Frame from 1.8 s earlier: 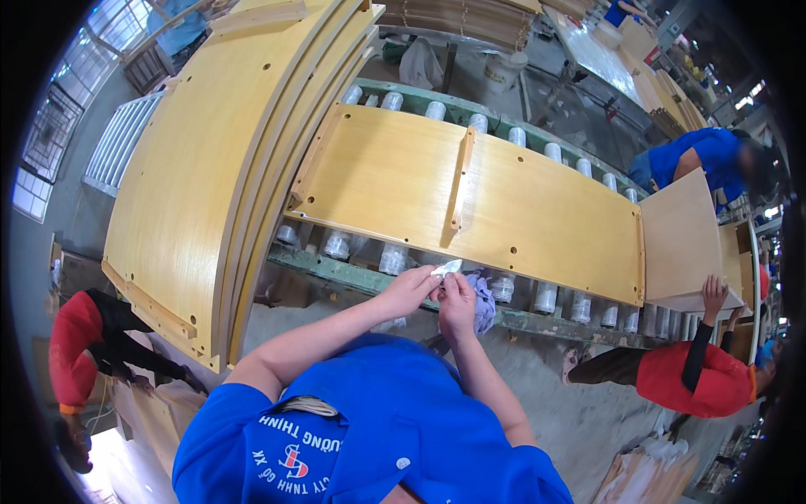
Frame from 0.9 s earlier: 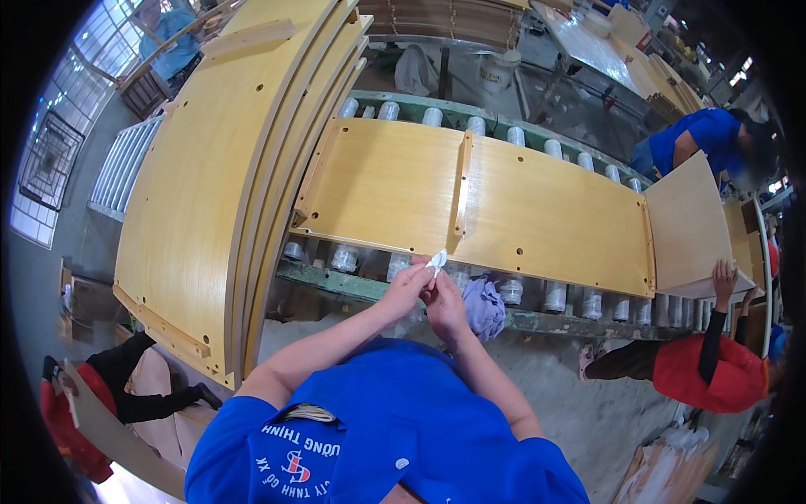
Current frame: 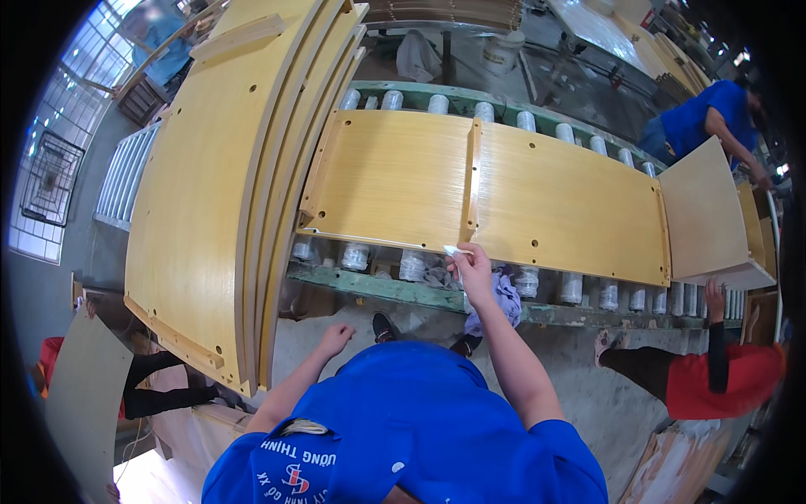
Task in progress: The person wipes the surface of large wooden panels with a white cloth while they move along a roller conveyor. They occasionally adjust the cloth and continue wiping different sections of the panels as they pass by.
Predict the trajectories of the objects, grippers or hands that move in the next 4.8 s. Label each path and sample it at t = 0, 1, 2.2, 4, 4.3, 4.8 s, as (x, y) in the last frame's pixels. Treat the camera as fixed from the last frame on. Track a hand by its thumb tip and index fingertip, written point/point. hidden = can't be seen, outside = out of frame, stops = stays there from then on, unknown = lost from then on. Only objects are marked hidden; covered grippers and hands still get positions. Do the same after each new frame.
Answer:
small white glue pouch: (456, 252) (436, 247) (537, 264) (611, 277) stops
left hand: (355, 329)/(354, 334) (342, 348)/(340, 351) (362, 335)/(357, 340) (416, 347)/(410, 350) stops
right hand: (456, 251)/(453, 248) (439, 245)/(440, 242) (543, 263)/(542, 262) (615, 275)/(615, 272) stops

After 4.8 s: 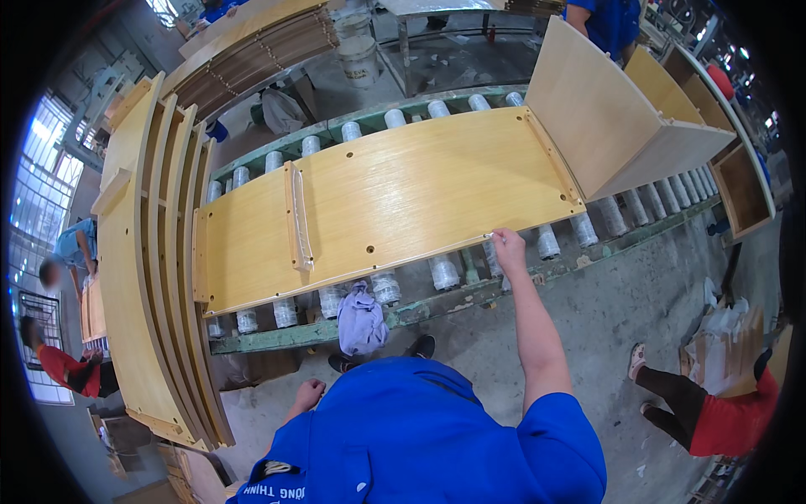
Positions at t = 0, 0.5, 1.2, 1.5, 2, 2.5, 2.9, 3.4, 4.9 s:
small white glue pouch: (492, 236) (531, 225) (574, 215) (577, 219) (579, 215) (584, 212) (589, 219) (503, 365) hidden
left hand: (326, 382)/(324, 385) (325, 381)/(322, 384) (324, 378)/(321, 380) (327, 378)/(322, 378) (330, 376)/(324, 377) (327, 378)/(321, 379) (329, 380)/(326, 383) (324, 416)/(326, 417) (245, 379)/(247, 379)
right hand: (494, 233)/(495, 231) (533, 222)/(533, 221) (576, 211)/(577, 211) (573, 213)/(576, 211) (576, 211)/(578, 212) (584, 209)/(585, 211) (585, 221)/(586, 216) (498, 348)/(493, 356) (461, 380)/(461, 382)

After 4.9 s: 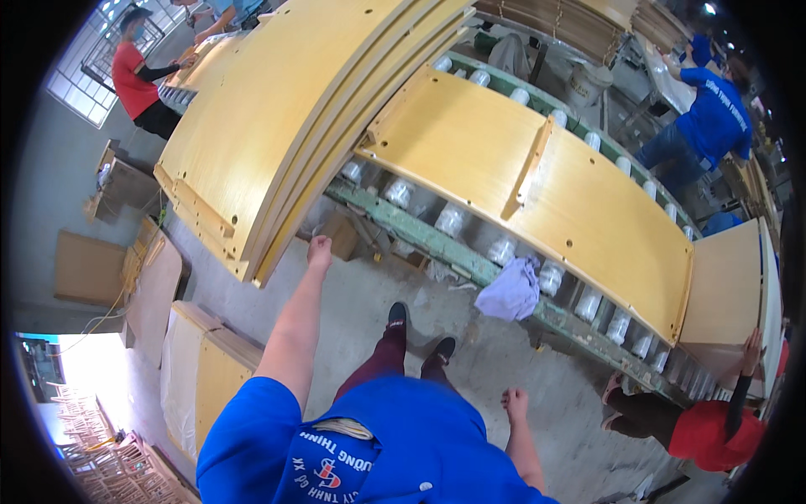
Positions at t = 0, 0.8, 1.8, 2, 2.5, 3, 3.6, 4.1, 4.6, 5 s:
large white glue pouch: hidden hidden (383, 254) (411, 271) (474, 314) (478, 322) (441, 331) (403, 314) (383, 291) (386, 293)
left hand: (330, 237)/(327, 238) (313, 193)/(303, 192) (389, 257)/(386, 242) (417, 284)/(419, 266) (476, 327)/(479, 314) (482, 333)/(484, 323) (449, 334)/(459, 330) (407, 310)/(419, 311) (389, 281)/(399, 282) (392, 282)/(401, 283)
right hand: (509, 388)/(505, 390) (467, 367)/(465, 363) (501, 317)/(502, 316) (513, 319)/(514, 319) (498, 320)/(498, 321) (493, 317)/(502, 313) (531, 320)/(530, 322) (454, 285)/(467, 279) (459, 272)/(475, 278) (460, 276)/(472, 278)

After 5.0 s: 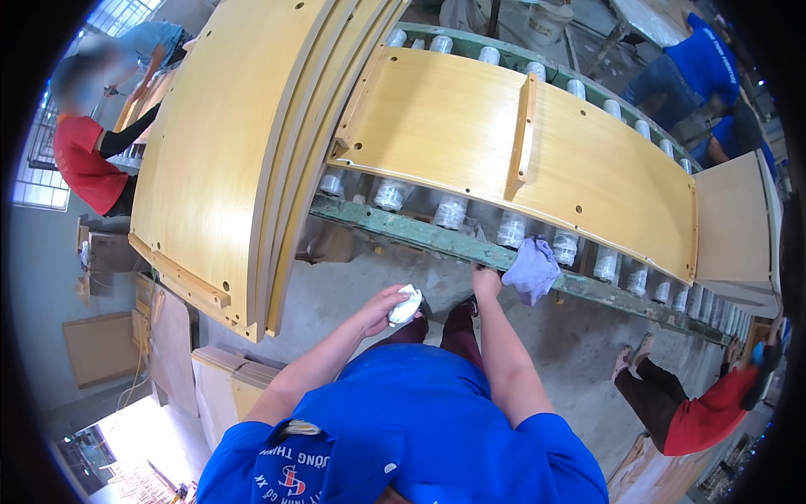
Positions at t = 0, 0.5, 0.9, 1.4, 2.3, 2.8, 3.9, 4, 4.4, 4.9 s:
large white glue pouch: (404, 306) (429, 284) (434, 267) (432, 268) (431, 270) (430, 269) (405, 299) (395, 310) (371, 312) (454, 329)
small knife with white handle: hidden (468, 282) (496, 262) (469, 259) (456, 256) (457, 256) (471, 296) (478, 293) hidden hidden
left hand: (408, 294)/(417, 291) (432, 269)/(438, 272) (437, 247)/(444, 255) (436, 248)/(442, 257) (437, 248)/(441, 255) (436, 248)/(441, 255) (405, 279)/(417, 289) (393, 290)/(406, 299) (373, 290)/(388, 299) (467, 315)/(469, 326)
right hand: (472, 260)/(484, 259) (474, 292)/(473, 292) (500, 275)/(498, 274) (481, 268)/(476, 259) (473, 268)/(464, 257) (474, 267)/(464, 257) (474, 306)/(473, 304) (475, 301)/(474, 300) (477, 260)/(470, 259) (511, 357)/(511, 359)

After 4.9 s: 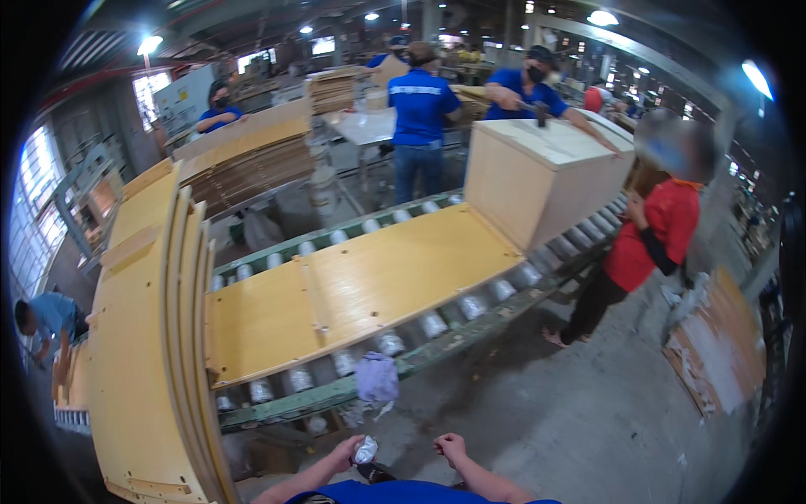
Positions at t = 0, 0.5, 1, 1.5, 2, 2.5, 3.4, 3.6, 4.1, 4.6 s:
large white glue pouch: (365, 450) (531, 445) (601, 412) (701, 407) (724, 387) (745, 360) (729, 278) (722, 272) stops
left hand: (364, 434)/(376, 441) (539, 431)/(542, 441) (609, 400)/(608, 411) (703, 410)/(702, 408) (726, 381)/(731, 370) (679, 352)/(673, 352) (694, 324)/(690, 326) stops
right hand: (436, 439)/(438, 440) (580, 475)/(581, 475) (611, 475)/(611, 477) (690, 443)/(686, 437) (727, 388)/(726, 380) (748, 359)/(747, 355) (731, 274)/(729, 275) (722, 269)/(721, 270) stops

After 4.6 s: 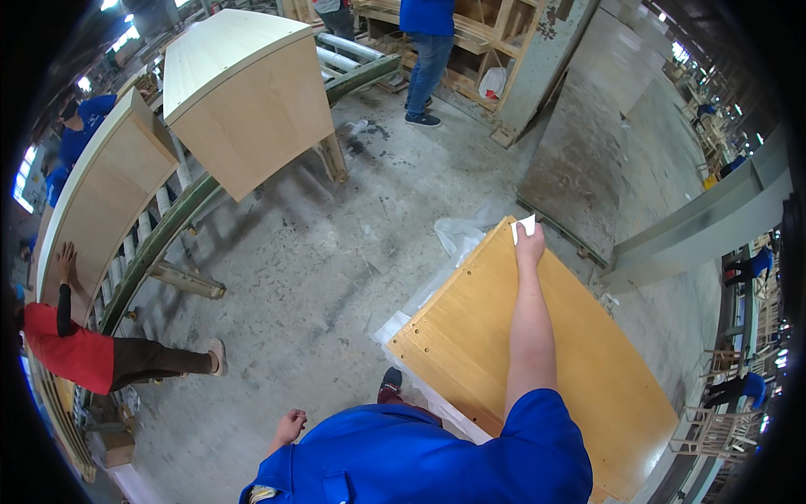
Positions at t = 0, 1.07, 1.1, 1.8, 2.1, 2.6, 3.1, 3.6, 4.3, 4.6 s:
large white glue pouch: (523, 228) (518, 231) (518, 232) (492, 270) (489, 275) (488, 276) (465, 301) (439, 329) (438, 331) (448, 342)
right hand: (520, 221)/(529, 224) (517, 226)/(524, 228) (516, 227)/(522, 229) (489, 263)/(494, 260) (487, 269)/(492, 265) (486, 270)/(490, 266) (462, 297)/(466, 290) (436, 326)/(439, 319) (435, 330)/(438, 323) (445, 340)/(446, 332)

